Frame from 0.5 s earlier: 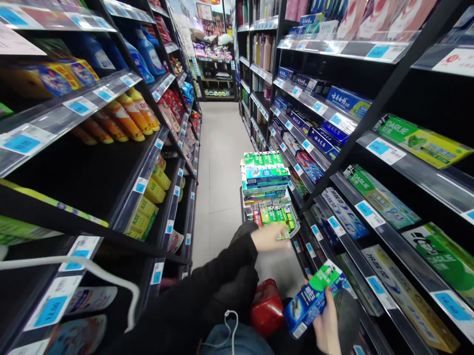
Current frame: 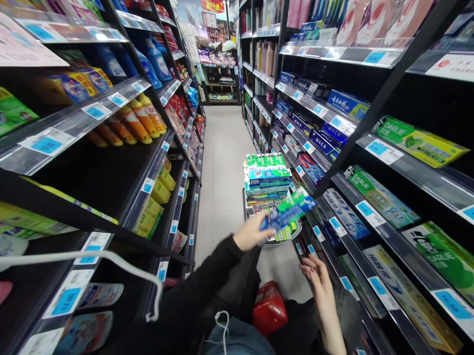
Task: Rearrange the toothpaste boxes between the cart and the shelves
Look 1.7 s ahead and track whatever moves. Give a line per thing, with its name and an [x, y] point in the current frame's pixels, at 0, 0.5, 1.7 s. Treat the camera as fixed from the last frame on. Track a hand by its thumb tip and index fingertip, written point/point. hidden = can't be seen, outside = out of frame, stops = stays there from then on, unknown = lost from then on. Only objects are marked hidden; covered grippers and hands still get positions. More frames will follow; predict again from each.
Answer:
blue and green toothpaste box: [289, 212] [271, 155] [272, 162]
left hand: [276, 230]/[272, 218] [261, 163]/[257, 155] [273, 179]/[271, 162]
right hand: [312, 268]/[309, 258] [326, 316]/[332, 311] [326, 316]/[329, 310]

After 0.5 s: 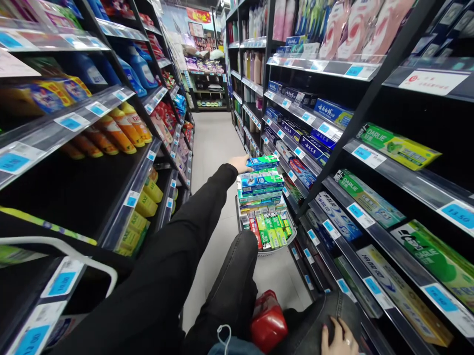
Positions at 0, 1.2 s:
left hand: [254, 170]/[249, 162] [266, 185]/[263, 169]

